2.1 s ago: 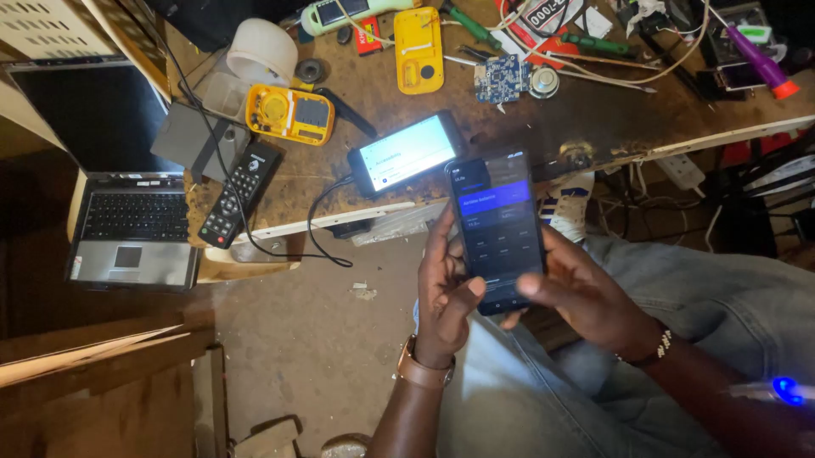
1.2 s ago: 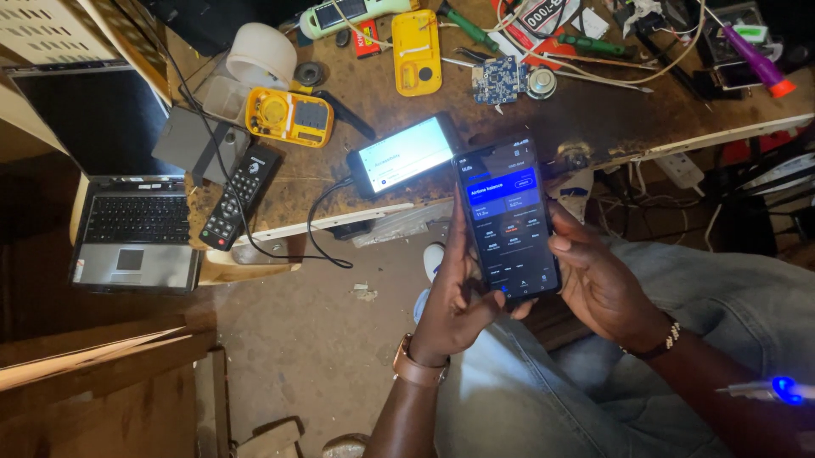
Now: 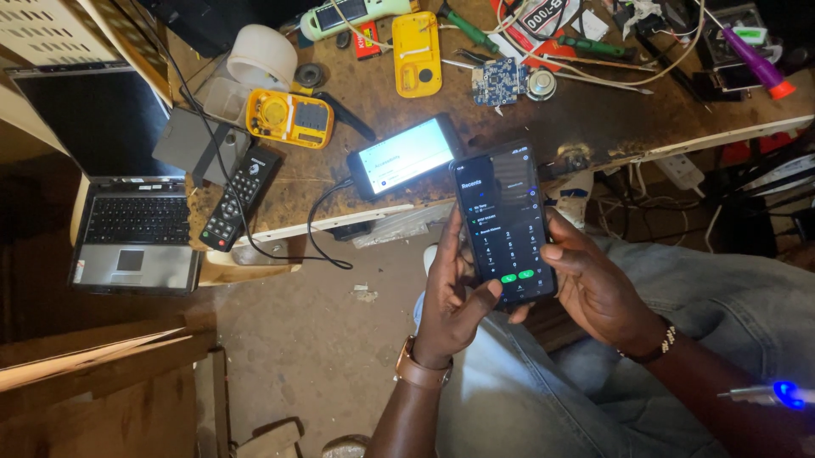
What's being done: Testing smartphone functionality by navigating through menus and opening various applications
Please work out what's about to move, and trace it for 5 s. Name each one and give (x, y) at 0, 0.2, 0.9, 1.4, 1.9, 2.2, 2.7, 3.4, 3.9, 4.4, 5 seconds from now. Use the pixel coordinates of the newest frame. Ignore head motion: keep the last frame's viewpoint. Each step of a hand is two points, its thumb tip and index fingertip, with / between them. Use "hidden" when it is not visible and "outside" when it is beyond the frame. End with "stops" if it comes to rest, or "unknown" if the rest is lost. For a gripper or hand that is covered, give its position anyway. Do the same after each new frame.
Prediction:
left hand: (485, 280)/(450, 200) (485, 281)/(451, 201) (485, 279)/(456, 199) (485, 278)/(462, 204) (483, 278)/(462, 205) (485, 280)/(463, 208) (485, 278)/(461, 205) (489, 282)/(467, 209) (492, 278)/(477, 209) stops
right hand: (545, 248)/(502, 215) (543, 248)/(503, 216) (540, 252)/(504, 219) (538, 256)/(503, 219) (537, 261)/(503, 221) (535, 260)/(503, 222) (535, 265)/(503, 221) (540, 245)/(507, 216) (544, 240)/(519, 222) (541, 255)/(523, 230) (539, 269)/(527, 241)

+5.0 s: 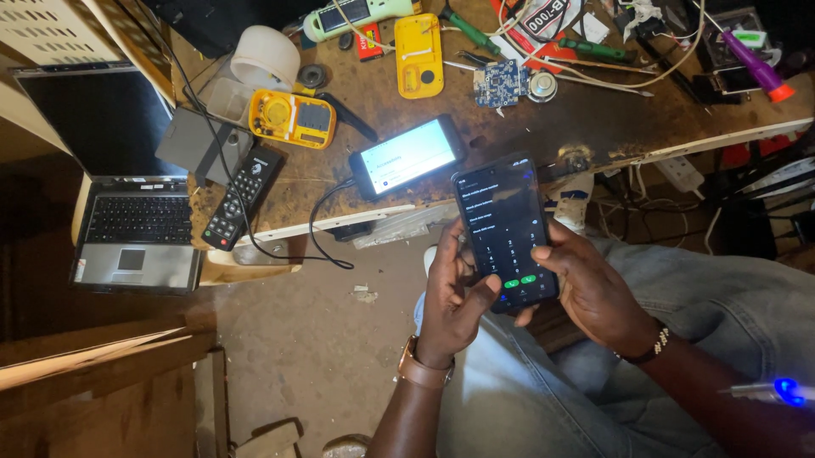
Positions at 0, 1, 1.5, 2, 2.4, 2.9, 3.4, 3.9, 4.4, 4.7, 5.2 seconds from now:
left hand: (492, 276)/(479, 211) (487, 261)/(480, 219) (482, 259)/(480, 215) (489, 261)/(484, 215) (484, 260)/(481, 218) (484, 259)/(482, 223) (483, 252)/(481, 214) (469, 265)/(476, 213) stops
right hand: (540, 271)/(529, 242) (543, 280)/(534, 251) (538, 262)/(514, 238) (537, 259)/(512, 233) (530, 258)/(507, 228) (543, 283)/(534, 251) (513, 271)/(495, 224) (519, 287)/(499, 229) (517, 289)/(501, 226) (516, 285)/(504, 217) (520, 283)/(507, 219)

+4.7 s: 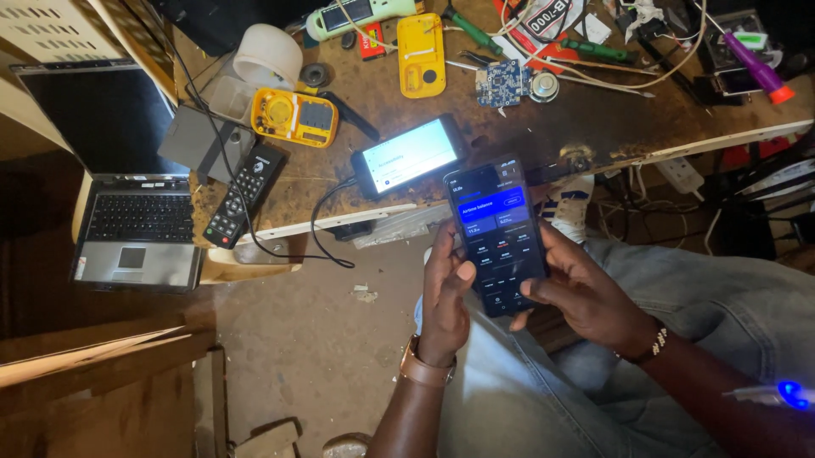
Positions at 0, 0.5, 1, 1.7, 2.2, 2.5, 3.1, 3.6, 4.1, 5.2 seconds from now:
black smartphone: (498, 235) (498, 235) (500, 233) (517, 215) (512, 222) stops
left hand: (468, 264)/(473, 209) (470, 261)/(471, 205) (462, 264)/(464, 199) (510, 293)/(483, 206) (499, 276)/(487, 209) (506, 276)/(493, 220) (499, 282)/(489, 217) (490, 283)/(476, 205) (500, 291)/(474, 204) (490, 286)/(478, 213)
right hand: (518, 284)/(505, 216) (521, 283)/(508, 219) (510, 294)/(499, 226) (549, 235)/(521, 205) (546, 241)/(516, 217) (545, 243)/(521, 219) (550, 245)/(531, 219) (529, 272)/(514, 215) (532, 261)/(521, 212) (533, 263)/(522, 205)

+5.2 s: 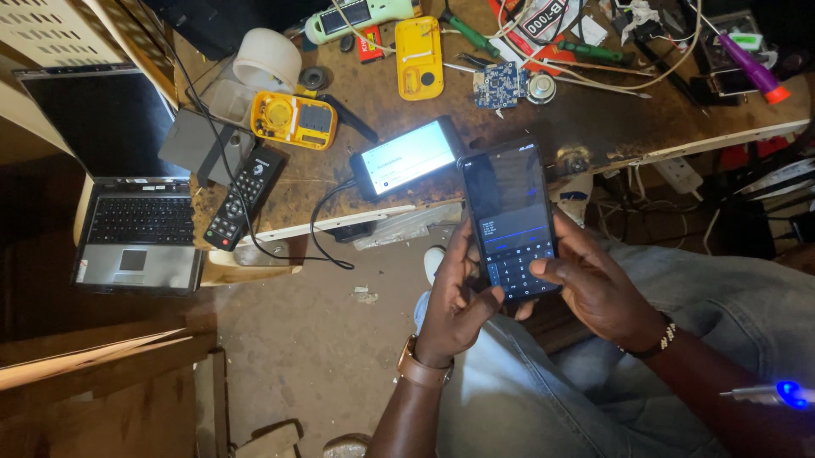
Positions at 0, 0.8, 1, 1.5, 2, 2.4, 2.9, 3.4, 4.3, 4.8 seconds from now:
black smartphone: (509, 221) (505, 225) (505, 225) (503, 226) (507, 224) (509, 222) (505, 222) (506, 223) (501, 217) (456, 208)
left hand: (489, 287)/(477, 214) (495, 278)/(482, 218) (496, 282)/(484, 220) (497, 269)/(485, 218) (495, 276)/(482, 213) (489, 279)/(477, 205) (481, 279)/(470, 201) (481, 279)/(468, 200) (477, 279)/(467, 206) (450, 261)/(422, 202)
right hand: (531, 264)/(521, 207) (530, 277)/(509, 222) (528, 274)/(512, 223) (528, 277)/(511, 214) (547, 241)/(530, 215) (549, 242)/(531, 214) (519, 286)/(506, 221) (513, 292)/(503, 223) (518, 262)/(514, 191) (515, 259)/(531, 188)

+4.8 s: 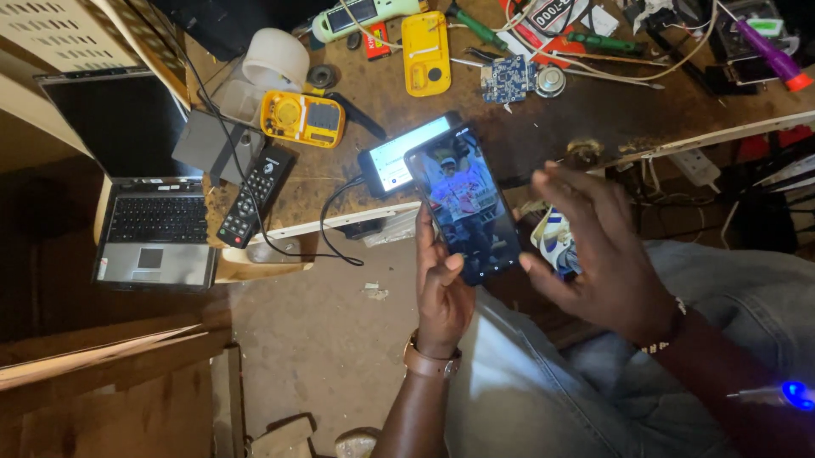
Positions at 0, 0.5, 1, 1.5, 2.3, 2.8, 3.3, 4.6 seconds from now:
black smartphone: (463, 204) (465, 205) (470, 206) (473, 205) (500, 214) hidden hidden (579, 149)
left hand: (457, 257)/(430, 198) (455, 262)/(432, 191) (457, 262)/(438, 192) (466, 269)/(439, 200) (486, 274)/(471, 215) unknown
right hand: (524, 254)/(539, 182) (524, 276)/(513, 263) (509, 291)/(481, 261) (517, 285)/(496, 254) (520, 315)/(499, 259) unknown

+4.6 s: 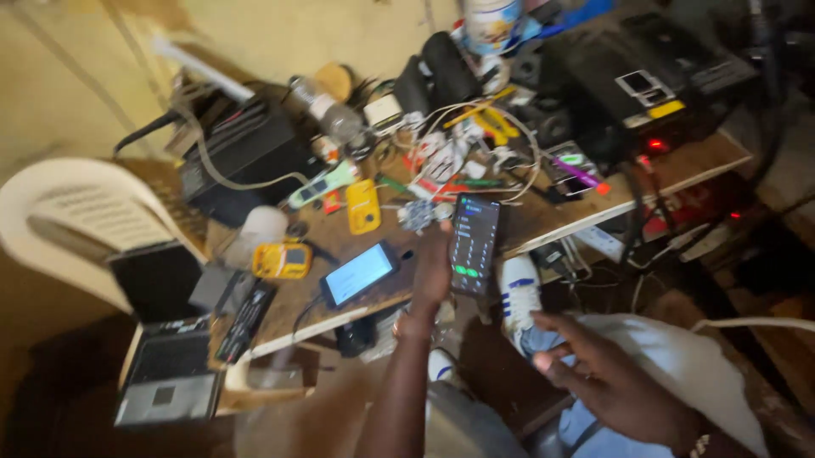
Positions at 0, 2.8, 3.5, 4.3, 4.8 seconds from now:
black smartphone: (475, 244) (461, 161) stops
teal smartphone: hidden hidden (333, 335) (362, 390) (350, 376)
white charging cable: hidden (378, 125) (372, 128) (367, 239) hidden
right hand: (545, 359)/(532, 315) (385, 133)/(404, 133) (376, 133)/(387, 141) (368, 254)/(361, 253) (367, 255)/(367, 253)

